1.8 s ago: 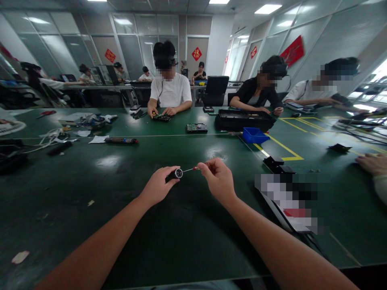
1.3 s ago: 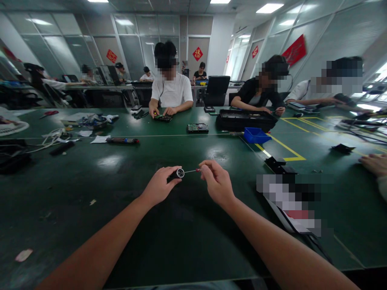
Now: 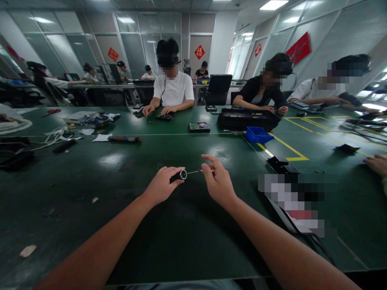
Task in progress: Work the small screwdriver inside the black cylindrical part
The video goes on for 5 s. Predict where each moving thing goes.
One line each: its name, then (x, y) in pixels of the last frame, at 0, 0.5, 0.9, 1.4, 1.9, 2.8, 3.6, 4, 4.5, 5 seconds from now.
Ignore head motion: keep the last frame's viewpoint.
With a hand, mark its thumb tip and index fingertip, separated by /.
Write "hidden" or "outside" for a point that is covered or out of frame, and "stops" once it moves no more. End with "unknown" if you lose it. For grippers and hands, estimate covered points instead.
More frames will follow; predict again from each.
right hand: (203, 165)/(200, 157) (205, 165)/(203, 160) (210, 158)/(206, 162) (208, 160)/(205, 163) (202, 166)/(200, 164) (206, 164)/(202, 159) (208, 158)/(205, 165) (209, 159)/(205, 164) (202, 163)/(205, 172) (203, 165)/(199, 171)

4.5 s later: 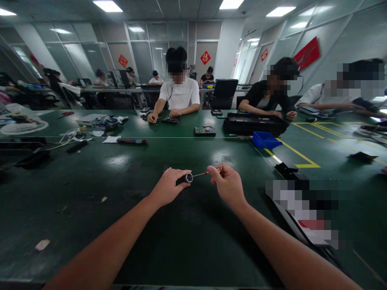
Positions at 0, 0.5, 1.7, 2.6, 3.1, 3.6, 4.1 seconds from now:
black cylindrical part with silver rim: (186, 178) (185, 179) (186, 178) (187, 180) (187, 180) (188, 182) (179, 170)
left hand: (189, 183)/(191, 172) (188, 184)/(191, 173) (188, 182)/(192, 172) (189, 185)/(194, 173) (189, 185)/(193, 174) (188, 185)/(193, 176) (183, 173)/(184, 162)
right hand: (208, 166)/(211, 176) (209, 169)/(205, 175) (217, 162)/(213, 166) (208, 172)/(205, 173) stops

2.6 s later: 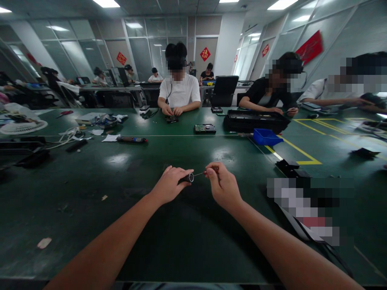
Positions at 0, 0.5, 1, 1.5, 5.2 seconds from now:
black cylindrical part with silver rim: (187, 178) (187, 178) (188, 180) (179, 168) (87, 169)
left hand: (189, 183)/(194, 171) (189, 183)/(193, 172) (188, 183)/(193, 174) (183, 171)/(184, 160) (89, 165)/(88, 159)

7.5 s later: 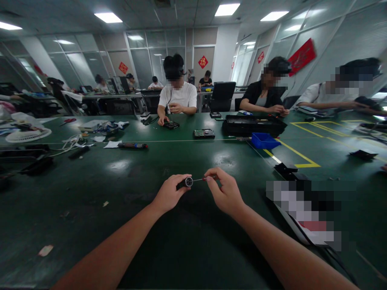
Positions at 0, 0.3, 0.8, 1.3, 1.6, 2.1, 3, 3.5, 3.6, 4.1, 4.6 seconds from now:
right hand: (207, 177)/(204, 178) (209, 173)/(205, 171) (209, 170)/(206, 172) (217, 163)/(213, 169) (213, 166)/(210, 170) (207, 169)/(208, 176) (208, 172)/(205, 176) (209, 171)/(206, 169) (210, 170)/(207, 170) (211, 165)/(209, 173) (213, 166)/(208, 170)

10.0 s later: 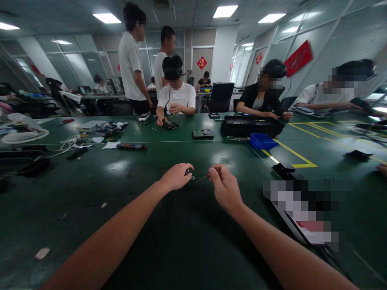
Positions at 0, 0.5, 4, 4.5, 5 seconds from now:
black cylindrical part with silver rim: (188, 172) (184, 171) (28, 186) (148, 172) (182, 182)
left hand: (192, 174)/(194, 170) (190, 174)/(189, 172) (39, 178)/(40, 172) (151, 168)/(156, 159) (187, 186)/(189, 175)
right hand: (212, 169)/(209, 173) (211, 170)/(208, 174) (205, 173)/(203, 177) stops

